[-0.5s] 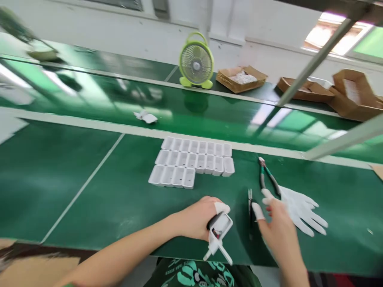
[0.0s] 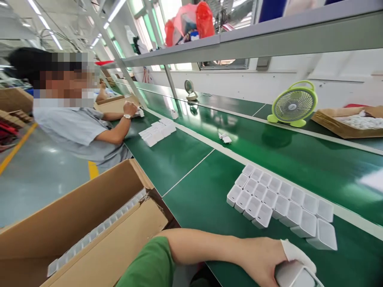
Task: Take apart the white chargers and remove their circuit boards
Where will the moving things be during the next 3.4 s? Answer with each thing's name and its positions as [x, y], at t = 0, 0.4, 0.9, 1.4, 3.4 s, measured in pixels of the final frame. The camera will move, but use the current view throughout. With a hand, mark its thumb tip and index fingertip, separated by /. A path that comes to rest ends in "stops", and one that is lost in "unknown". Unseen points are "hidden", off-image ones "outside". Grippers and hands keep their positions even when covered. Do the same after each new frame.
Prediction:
white plastic charger shell: [297, 277] [290, 270] [281, 261] [282, 269] outside
charger circuit board with white plug cap: outside outside [286, 271] [286, 282] outside

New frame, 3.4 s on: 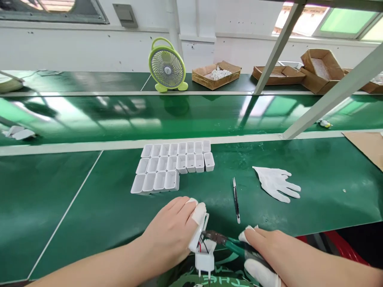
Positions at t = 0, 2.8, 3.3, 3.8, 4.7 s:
white plastic charger shell: [199, 232] hidden hidden hidden [143, 209]
charger circuit board with white plug cap: [202, 238] [247, 198] [246, 194] [215, 172] [180, 199]
green-handled pliers: [230, 244] hidden hidden [236, 187] [208, 202]
right hand: [250, 263]/[247, 265] [241, 189]/[244, 185] [243, 186]/[244, 185] [236, 193]/[239, 194] [230, 212]/[219, 213]

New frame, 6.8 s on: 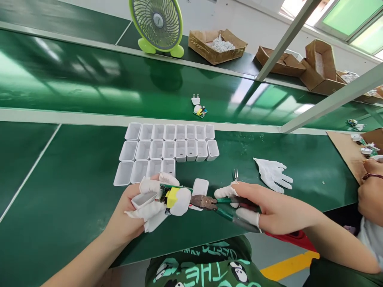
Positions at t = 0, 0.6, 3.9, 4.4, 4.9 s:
white plastic charger shell: [144, 200] [144, 197] hidden [181, 199] [188, 204]
charger circuit board with white plug cap: [175, 199] [170, 191] [242, 160] [241, 160] [253, 217]
green-handled pliers: [218, 205] [236, 183] [231, 188] stops
charger circuit board with white plug cap: [200, 111] [200, 111] [73, 91] [206, 199] [208, 195]
left hand: [173, 206]/[166, 201] [170, 199]/[163, 189] [80, 90]/[67, 83] [203, 209]/[201, 170] [210, 208]/[212, 181]
right hand: [241, 210]/[224, 204] [250, 196]/[239, 188] [255, 170]/[263, 149] [241, 167]/[239, 155] [243, 219]/[272, 190]

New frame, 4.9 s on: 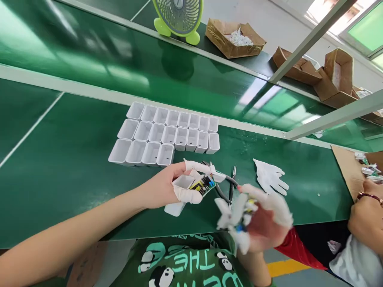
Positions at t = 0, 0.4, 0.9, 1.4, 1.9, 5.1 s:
white plastic charger shell: [181, 191] [186, 201] [186, 199] [186, 189] [188, 198] [194, 204]
charger circuit board with white plug cap: [245, 214] [213, 197] [221, 195] [259, 153] stops
charger circuit board with white plug cap: [203, 186] [203, 188] [201, 184] [206, 188] [213, 195] [207, 205]
left hand: [202, 198]/[209, 173] [208, 198]/[208, 173] [206, 196]/[203, 169] [206, 203]/[202, 166] [201, 209]/[213, 178] [197, 202]/[211, 179]
right hand: [235, 215]/[269, 190] [199, 208]/[232, 187] [213, 205]/[240, 187] [250, 151]/[254, 142] [224, 204]/[211, 181] [202, 230]/[210, 192]

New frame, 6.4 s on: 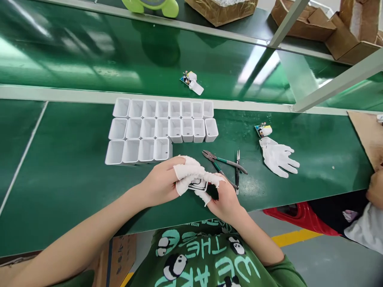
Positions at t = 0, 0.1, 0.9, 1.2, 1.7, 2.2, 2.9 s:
white plastic charger shell: [197, 182] [197, 182] [193, 179] [198, 181] [261, 183] [265, 183] [270, 183]
charger circuit board with white plug cap: [199, 183] [199, 183] [195, 177] [200, 177] [269, 179] [271, 180] [274, 181]
left hand: [192, 176]/[206, 177] [191, 171]/[203, 172] [182, 162]/[189, 158] [182, 161]/[189, 160] [189, 169]/[198, 168] [192, 171]/[201, 171] [189, 179]/[200, 173]
right hand: [201, 188]/[199, 180] [201, 189]/[199, 182] [195, 194]/[199, 193] [209, 194]/[208, 200] [259, 189]/[265, 184] unknown

